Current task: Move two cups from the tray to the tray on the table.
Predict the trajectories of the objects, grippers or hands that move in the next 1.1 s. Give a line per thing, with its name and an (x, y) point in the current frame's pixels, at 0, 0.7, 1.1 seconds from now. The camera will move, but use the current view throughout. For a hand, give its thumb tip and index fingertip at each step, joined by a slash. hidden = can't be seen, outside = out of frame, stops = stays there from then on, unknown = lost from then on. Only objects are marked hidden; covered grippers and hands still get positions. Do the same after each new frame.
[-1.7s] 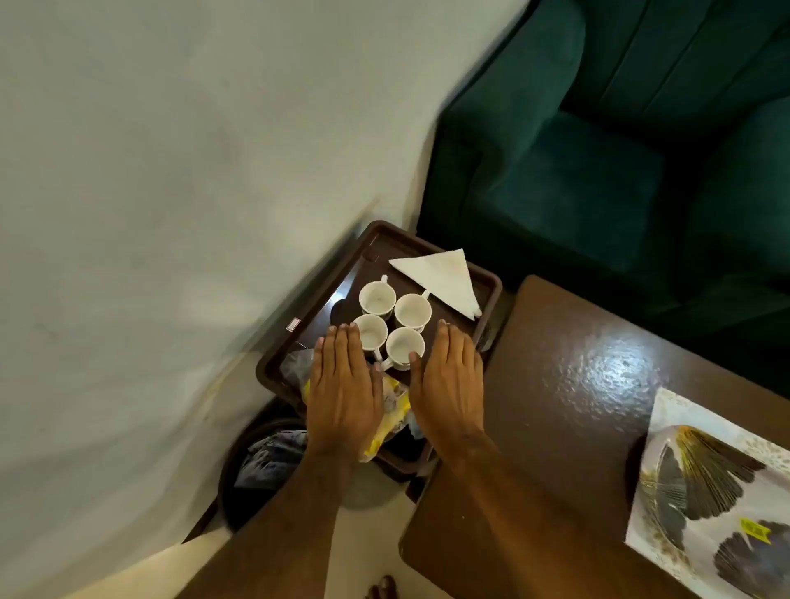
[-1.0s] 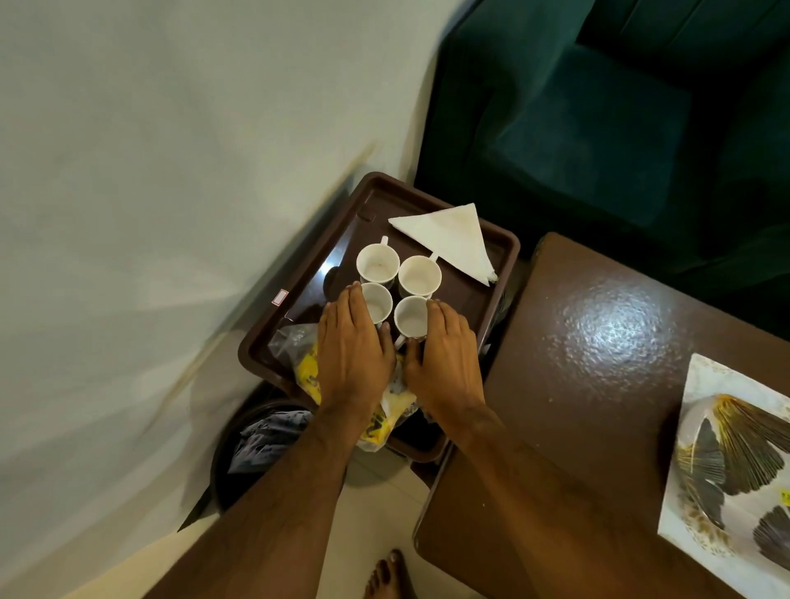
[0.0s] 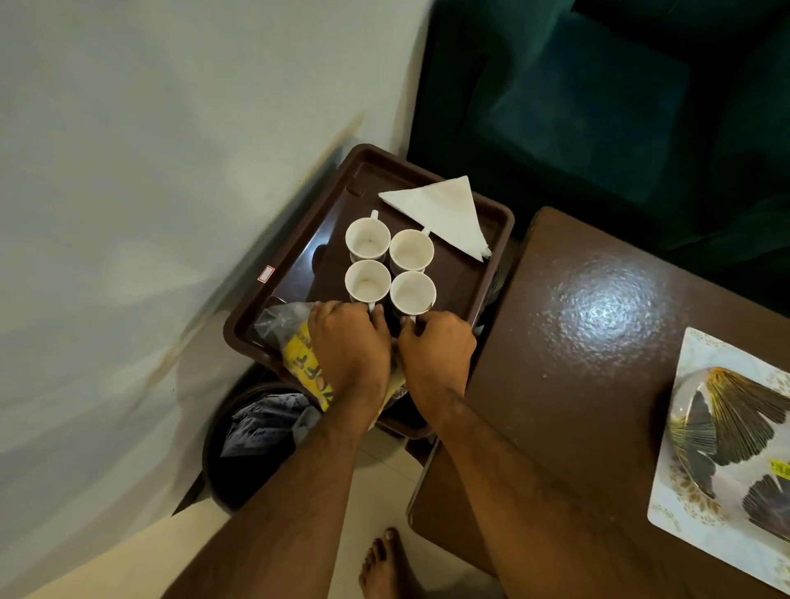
white cup: (368, 282) (388, 269) (458, 273)
white cup: (412, 294) (431, 286) (503, 283)
left hand: (376, 301)/(367, 317) (385, 296)/(389, 310) (449, 298)/(454, 320)
right hand: (405, 316)/(407, 336) (426, 308)/(418, 330) (493, 310)/(484, 334)

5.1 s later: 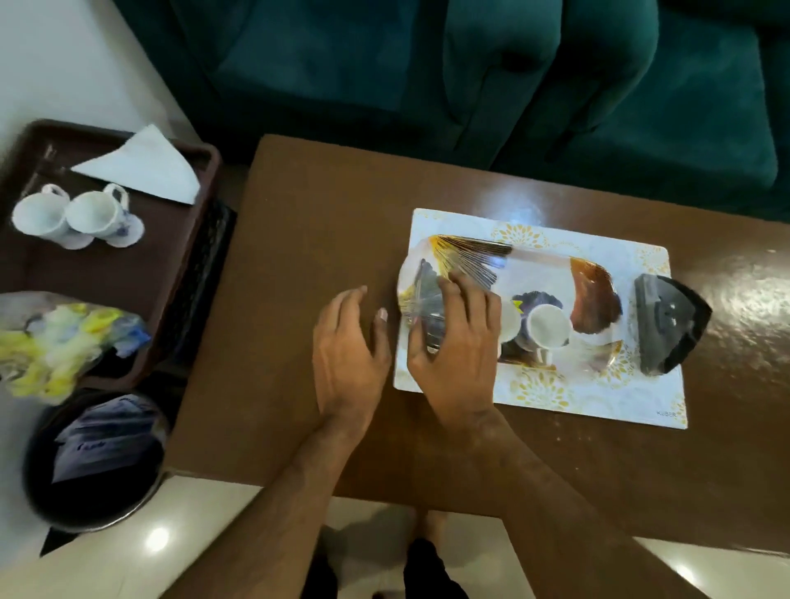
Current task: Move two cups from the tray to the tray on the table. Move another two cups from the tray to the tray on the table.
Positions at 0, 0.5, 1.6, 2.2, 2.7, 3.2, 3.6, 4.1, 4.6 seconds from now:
white cup: (46, 216) (46, 216) (57, 222) (46, 219) (55, 220) (35, 213) (83, 180) (318, 199) (490, 231)
white cup: (100, 215) (100, 215) (114, 213) (112, 204) (115, 205) (126, 197) (175, 171) (388, 188) (542, 235)
left hand: (380, 309)/(364, 288) (154, 277)/(119, 240) (43, 250)/(29, 193) (48, 239)/(47, 249) (70, 233)/(79, 247) (54, 225)/(75, 247) (101, 195)/(120, 223) (328, 219)/(329, 229) (498, 247)/(487, 273)
right hand: (423, 318)/(446, 282) (216, 289)/(221, 230) (131, 219)/(109, 186) (107, 228)/(118, 231) (93, 221)/(107, 238) (111, 217)/(116, 239) (167, 202)/(169, 225) (381, 212)/(382, 226) (544, 255)/(541, 278)

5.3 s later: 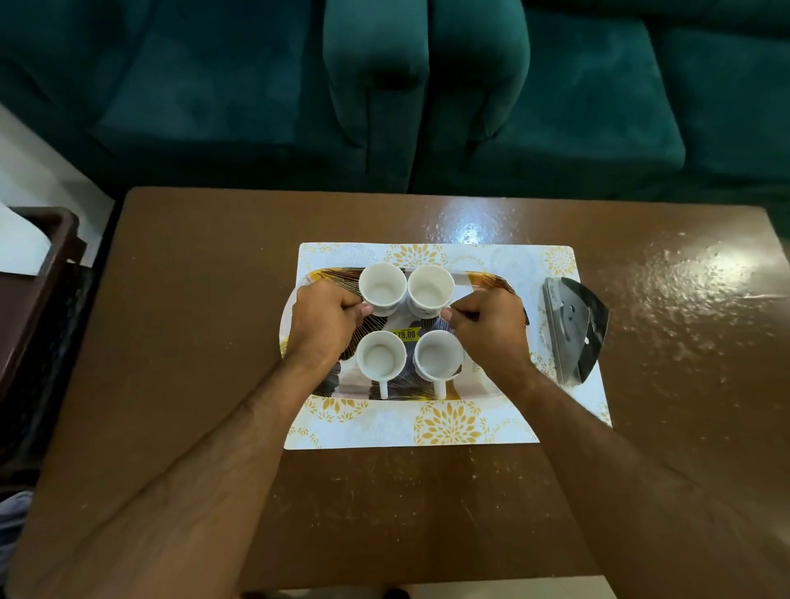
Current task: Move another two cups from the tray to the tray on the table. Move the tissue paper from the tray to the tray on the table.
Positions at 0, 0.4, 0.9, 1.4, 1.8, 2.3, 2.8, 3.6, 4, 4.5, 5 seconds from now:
left hand: (367, 303)/(356, 321) (363, 300)/(364, 286) (339, 278)/(348, 276) (365, 286)/(367, 277) (361, 282)/(374, 272) (359, 277)/(374, 265) (365, 274)/(374, 263) (343, 265)/(353, 262) (246, 284)/(215, 239) outside outside
right hand: (445, 310)/(461, 329) (454, 308)/(457, 294) (460, 277)/(471, 259) (454, 287)/(451, 283) (451, 274)/(447, 264) (451, 276)/(445, 265) (450, 274)/(444, 265) (442, 258)/(453, 250) (286, 265)/(308, 230) (42, 289)/(55, 244) outside

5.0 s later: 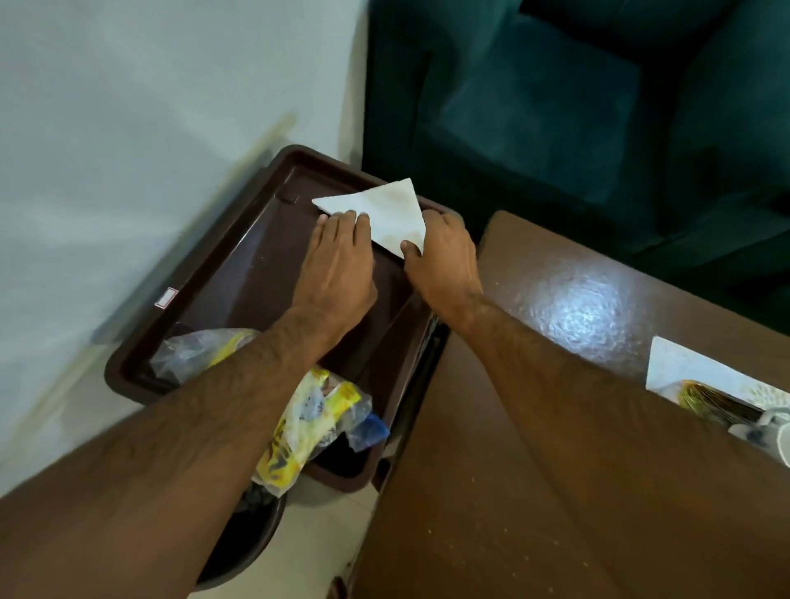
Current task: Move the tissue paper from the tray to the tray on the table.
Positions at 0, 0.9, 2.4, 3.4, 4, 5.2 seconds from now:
folded white tissue paper: (386, 212) (380, 222) (548, 288) outside outside outside
left hand: (367, 264)/(359, 211) (356, 243)/(347, 189) (538, 296)/(540, 270) outside outside outside
right hand: (408, 243)/(422, 217) (404, 233)/(402, 212) (562, 306)/(567, 279) outside outside outside

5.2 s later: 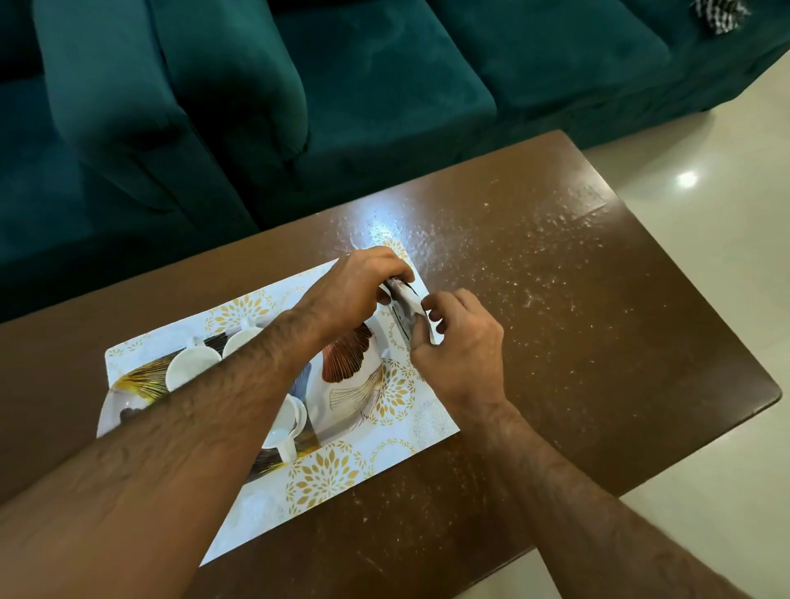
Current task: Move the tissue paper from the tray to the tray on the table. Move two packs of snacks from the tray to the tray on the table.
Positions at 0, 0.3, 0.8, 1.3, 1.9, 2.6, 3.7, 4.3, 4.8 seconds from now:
folded white tissue paper: (411, 300) (412, 311) (421, 309) (420, 310) (415, 310) (359, 352) hidden hidden hidden
left hand: (364, 292)/(406, 281) (365, 293)/(407, 281) (375, 290)/(416, 280) (378, 292)/(415, 281) (397, 301)/(411, 271) (107, 350)/(70, 289) outside outside outside
right hand: (420, 315)/(426, 306) (407, 336)/(418, 319) (418, 334)/(427, 321) (417, 337)/(428, 325) (413, 336)/(428, 321) (167, 370)/(190, 293) outside outside outside

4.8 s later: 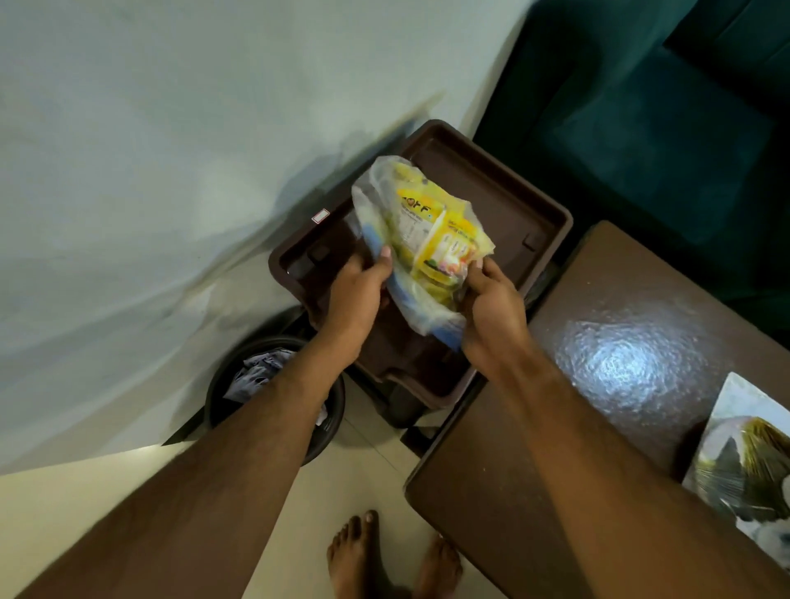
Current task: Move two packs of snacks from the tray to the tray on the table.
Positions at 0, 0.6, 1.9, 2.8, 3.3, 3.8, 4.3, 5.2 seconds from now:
clear zip bag of yellow snack packs: (423, 245) (460, 243) (482, 268) (497, 252) (492, 226) (508, 231) (505, 212) (488, 173)
left hand: (389, 251)/(389, 251) (419, 244)/(393, 231) (384, 242)/(356, 228) (411, 244)/(383, 235) (472, 264)/(479, 233) (451, 212)/(462, 181) (436, 199)/(459, 205) (424, 157)/(422, 175)
right hand: (470, 263)/(451, 249) (471, 223)/(478, 226) (542, 223)/(543, 255) (558, 196)/(570, 231) (585, 174)/(554, 204) (542, 226)/(568, 199) (514, 255)/(547, 198) (534, 172)/(548, 163)

